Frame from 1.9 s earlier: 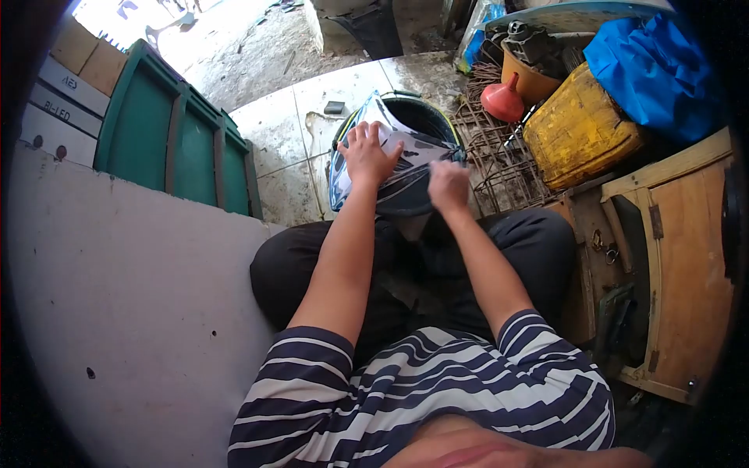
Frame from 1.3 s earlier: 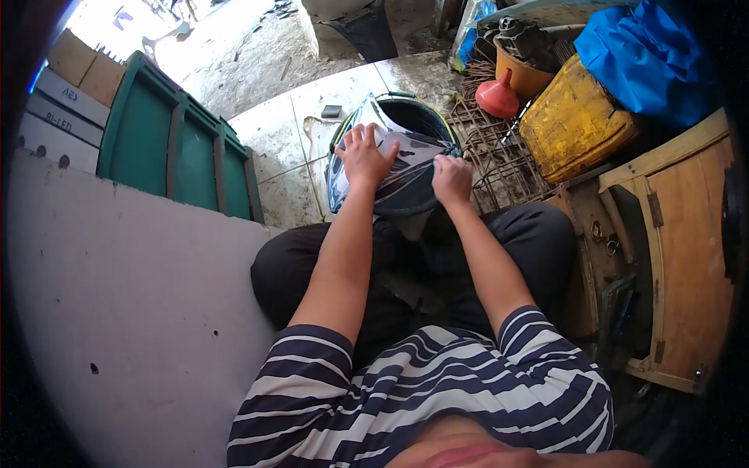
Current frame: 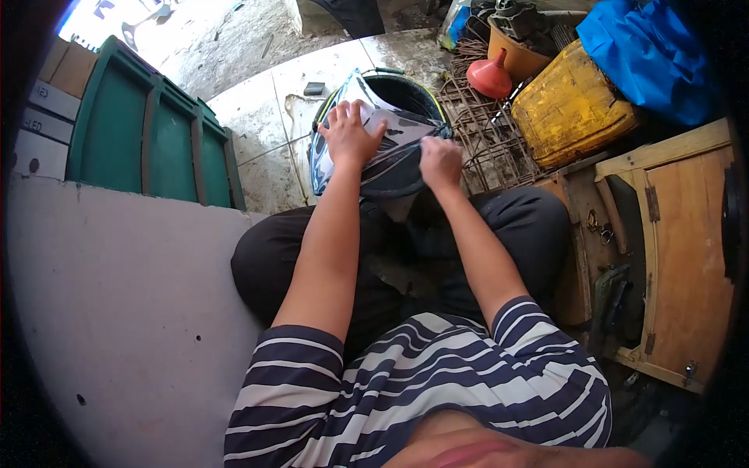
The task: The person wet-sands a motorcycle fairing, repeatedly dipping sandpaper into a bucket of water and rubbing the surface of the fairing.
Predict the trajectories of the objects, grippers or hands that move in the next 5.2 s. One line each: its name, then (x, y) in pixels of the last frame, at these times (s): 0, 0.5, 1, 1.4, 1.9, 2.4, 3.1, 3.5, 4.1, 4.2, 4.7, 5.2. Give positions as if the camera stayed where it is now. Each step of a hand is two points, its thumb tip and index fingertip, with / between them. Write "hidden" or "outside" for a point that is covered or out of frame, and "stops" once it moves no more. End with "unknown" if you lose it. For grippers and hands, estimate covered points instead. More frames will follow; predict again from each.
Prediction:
small piece of sandpaper: (435, 140) (431, 140) (426, 142) (424, 143) (432, 139) (421, 144) (434, 138) (430, 139) (437, 137) (426, 141) (434, 138) (413, 150)
right hand: (425, 143)/(424, 147) (420, 142)/(419, 145) (415, 145)/(415, 148) (414, 145)/(414, 146) (419, 142)/(419, 145) (411, 148)/(411, 148) (423, 142)/(424, 145) (418, 145)/(418, 148) (426, 139)/(427, 141) (416, 146)/(416, 151) (426, 141)/(424, 146) (401, 162)/(402, 164)

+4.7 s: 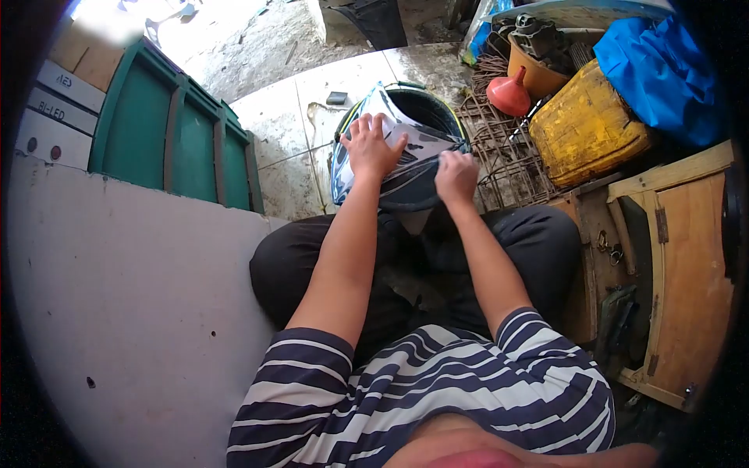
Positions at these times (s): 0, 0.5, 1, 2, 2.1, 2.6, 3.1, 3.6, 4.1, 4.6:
small piece of sandpaper: (453, 154) (432, 165) (452, 158) (449, 159) (438, 167) (442, 162) (453, 155) (434, 167) (452, 156) (445, 161)
right hand: (444, 157)/(443, 162) (420, 176)/(420, 178) (443, 163)/(440, 161) (439, 164)/(437, 165) (430, 168)/(428, 170) (431, 167)/(429, 170) (445, 158)/(442, 160) (422, 172)/(425, 176) (442, 157)/(443, 161) (432, 164)/(433, 164)

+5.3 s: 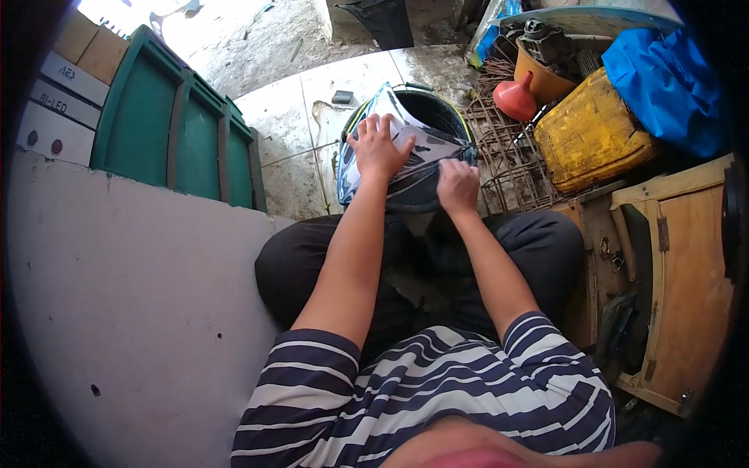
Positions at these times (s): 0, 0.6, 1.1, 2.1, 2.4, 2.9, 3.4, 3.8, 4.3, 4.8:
right hand: (444, 165)/(443, 163) (441, 167)/(438, 165) (453, 162)/(450, 160) (434, 172)/(430, 172) (439, 169)/(436, 167) (449, 162)/(446, 162) (439, 169)/(437, 168) (436, 169)/(434, 168) (451, 162)/(449, 161) (437, 168)/(434, 167)

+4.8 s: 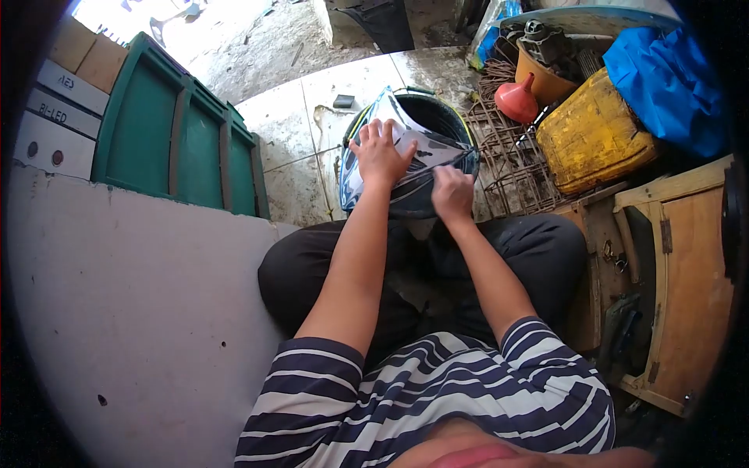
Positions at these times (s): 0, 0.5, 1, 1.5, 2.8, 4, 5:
small piece of sandpaper: (447, 168) (450, 167) (460, 161) stops
right hand: (439, 173)/(436, 172) (443, 170)/(441, 170) (449, 167)/(448, 168) (448, 173)/(446, 166) (449, 170)/(447, 166) (454, 167)/(452, 161) (455, 167)/(451, 163)

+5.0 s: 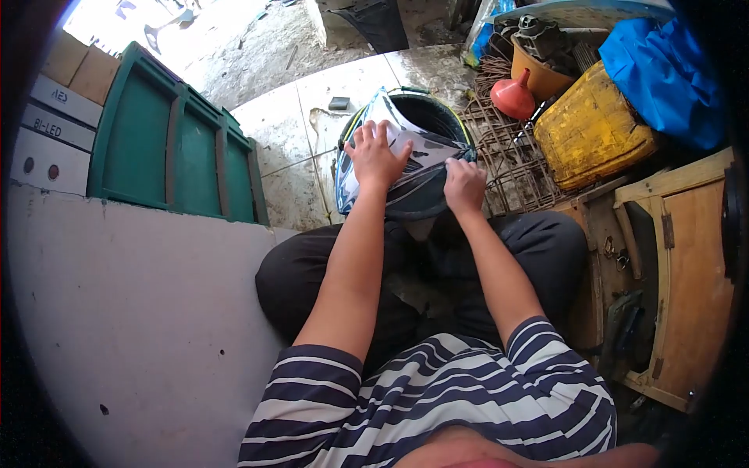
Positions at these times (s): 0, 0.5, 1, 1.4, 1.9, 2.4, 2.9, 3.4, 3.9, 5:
small piece of sandpaper: (459, 161) (441, 171) (452, 165) (452, 166) (443, 175) (442, 175) (455, 165) (445, 173) (455, 165) (445, 171)
right hand: (451, 167)/(448, 162) (431, 178)/(430, 177) (443, 169)/(440, 167) (441, 172)/(439, 171) (436, 177)/(435, 181) (430, 180)/(429, 178) (445, 168)/(444, 166) (436, 176)/(435, 178) (442, 169)/(441, 172) (434, 175)/(432, 176)

